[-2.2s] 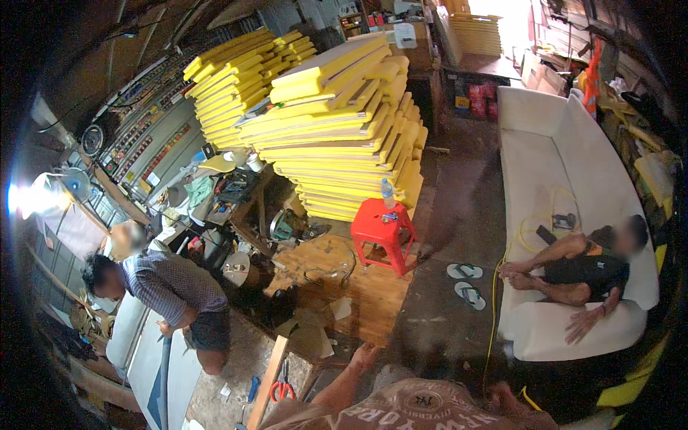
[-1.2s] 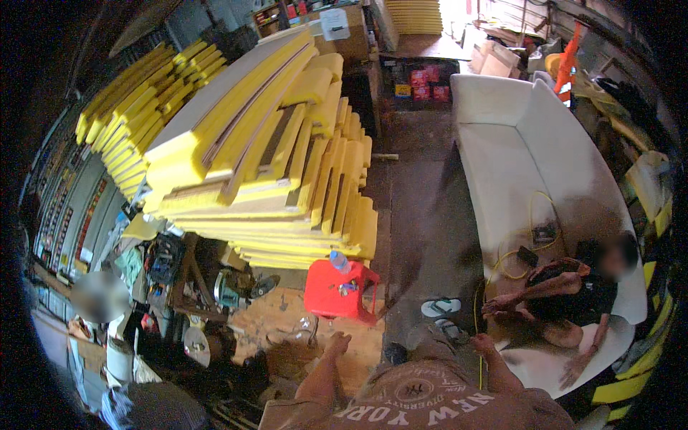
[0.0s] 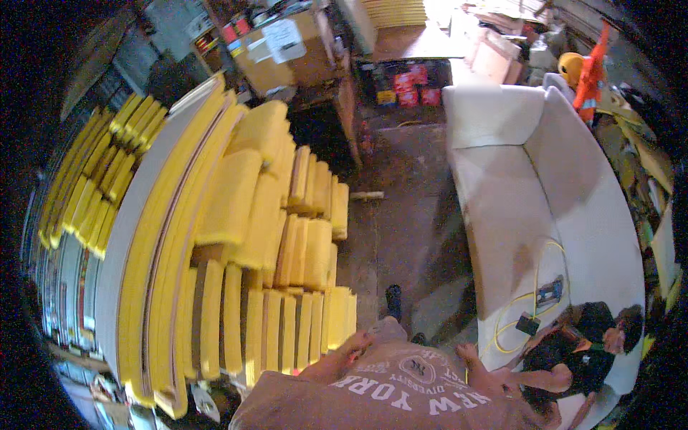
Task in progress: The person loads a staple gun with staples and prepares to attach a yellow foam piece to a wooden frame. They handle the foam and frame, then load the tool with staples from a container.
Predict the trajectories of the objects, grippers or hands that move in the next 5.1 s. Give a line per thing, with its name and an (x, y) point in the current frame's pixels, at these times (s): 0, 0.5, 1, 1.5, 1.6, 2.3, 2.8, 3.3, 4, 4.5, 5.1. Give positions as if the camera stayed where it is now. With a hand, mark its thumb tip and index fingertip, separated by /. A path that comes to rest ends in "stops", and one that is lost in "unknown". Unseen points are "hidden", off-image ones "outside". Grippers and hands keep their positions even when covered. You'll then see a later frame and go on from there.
left hand: (374, 338)/(371, 339) (415, 70)/(416, 72) (430, 18)/(434, 21) (414, 32)/(415, 32) (418, 40)/(421, 39) (383, 268)/(382, 261) (376, 255)/(371, 251) (363, 276)/(359, 277) (447, 184)/(460, 188) (444, 170)/(461, 169) (402, 173)/(407, 187)
right hand: (454, 346)/(457, 348) (465, 325)/(461, 330) (431, 361)/(433, 363) (451, 333)/(451, 333) (449, 336)/(449, 338) (442, 345)/(443, 343) (455, 301)/(459, 305) (456, 279)/(460, 287) (474, 235)/(479, 240) (478, 247)/(483, 255) (447, 201)/(447, 202)

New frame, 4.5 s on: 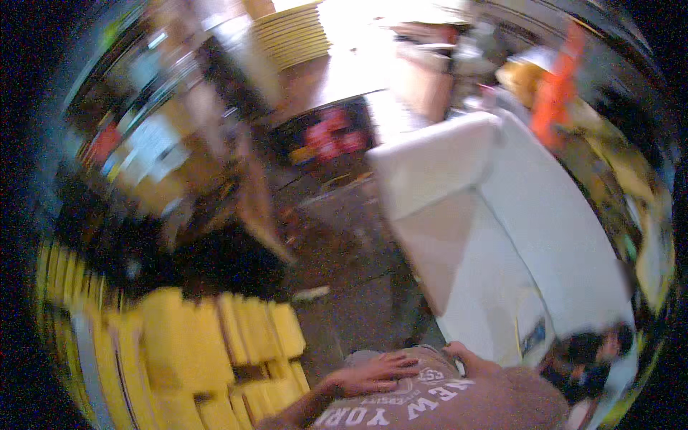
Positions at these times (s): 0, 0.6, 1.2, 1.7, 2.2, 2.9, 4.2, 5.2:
left hand: (395, 393)/(415, 369) (337, 348)/(347, 351) (326, 323)/(330, 326) (368, 379)/(372, 377) (381, 378)/(388, 376) (380, 360)/(379, 362) (218, 372)/(223, 370) (378, 380)/(387, 379)
right hand: (438, 352)/(445, 355) (393, 307)/(393, 308) (339, 273)/(337, 274) (164, 350)/(156, 349) (184, 367)/(177, 367) (237, 358)/(235, 355) (177, 340)/(167, 333) (177, 333)/(167, 329)

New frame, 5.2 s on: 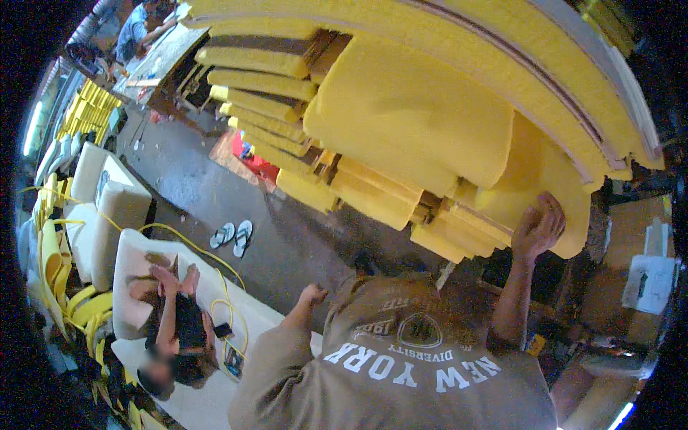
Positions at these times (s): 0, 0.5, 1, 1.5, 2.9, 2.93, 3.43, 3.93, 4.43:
left hand: (327, 290)/(322, 295) (346, 273)/(342, 274) (333, 274)/(329, 273) (349, 249)/(346, 243) (384, 119)/(361, 84) (384, 118)/(361, 84) (377, 118)/(355, 83) stops
right hand: (533, 207)/(544, 197) (528, 207)/(539, 198) (523, 204)/(536, 197) (526, 205)/(538, 197) (526, 205)/(539, 197) (525, 205)/(539, 198) (517, 204)/(534, 197) stops

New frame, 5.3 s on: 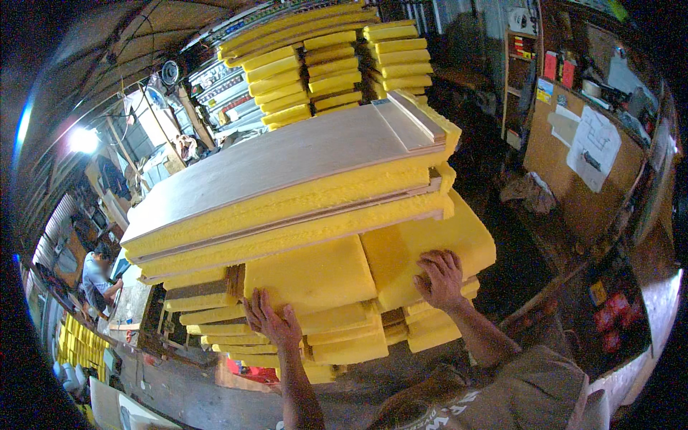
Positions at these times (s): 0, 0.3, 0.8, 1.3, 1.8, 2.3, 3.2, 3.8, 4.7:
left hand: (288, 305)/(263, 293) (289, 305)/(264, 294) (294, 303)/(268, 292) (294, 303)/(269, 292) (292, 304)/(266, 292) (287, 305)/(263, 291) (272, 304)/(256, 291) (268, 242)/(237, 237) (288, 240)/(247, 238)
right hand: (418, 277)/(423, 263) (419, 278)/(423, 264) (424, 273)/(427, 262) (424, 274)/(427, 262) (422, 275)/(426, 262) (419, 278)/(423, 264) (464, 278)/(477, 253) (479, 282)/(491, 255) (544, 295)/(557, 283)

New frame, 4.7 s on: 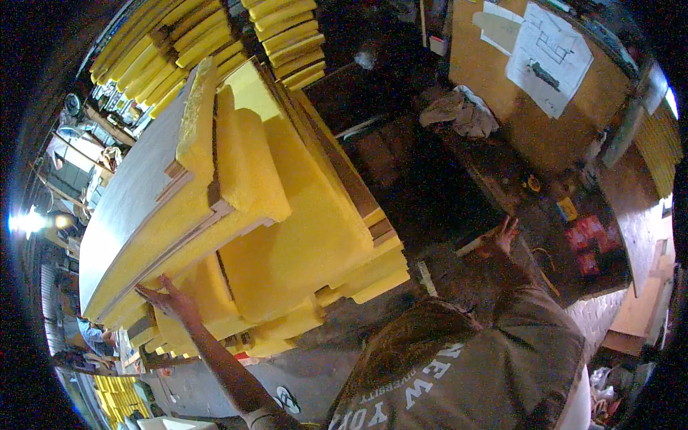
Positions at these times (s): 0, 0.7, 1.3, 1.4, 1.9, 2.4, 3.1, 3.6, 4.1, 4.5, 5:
right hand: (494, 234)/(509, 219) (496, 231)/(510, 220) (493, 230)/(504, 220) (494, 231)/(504, 221) (492, 230)/(501, 222) (496, 232)/(504, 226) (469, 216)/(474, 209) (409, 290)/(408, 287) (349, 325)/(348, 320) (293, 366)/(297, 360) (237, 387)/(241, 380)

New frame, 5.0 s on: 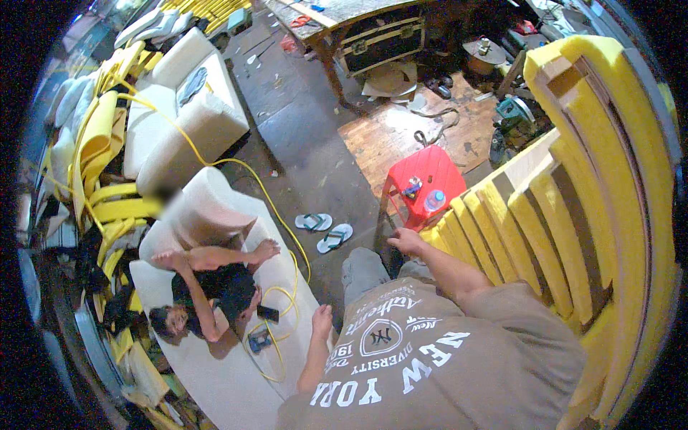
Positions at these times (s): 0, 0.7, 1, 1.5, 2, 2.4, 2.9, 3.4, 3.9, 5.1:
flat trowel-like tool with yellow handle: hidden (544, 45) (544, 45) (544, 45) (544, 45) (542, 48) (548, 44) (550, 51) (437, 51) (343, 107)
left hand: (332, 309)/(328, 308) (279, 233)/(276, 235) (296, 143)/(294, 146) (388, 68)/(383, 74) (510, 38)/(509, 45) (541, 54)/(535, 53) (547, 48)/(546, 48) (545, 51)/(548, 61) (440, 69)/(434, 75) (350, 130)/(343, 135)
right hand: (389, 242)/(394, 235) (409, 180)/(415, 187) (405, 165)/(410, 174) (471, 113)/(470, 120) (447, 143)/(443, 147) (470, 110)/(467, 116) (447, 95)/(444, 99) (455, 86)/(455, 90) (406, 47)/(413, 60) (342, 96)/(332, 112)

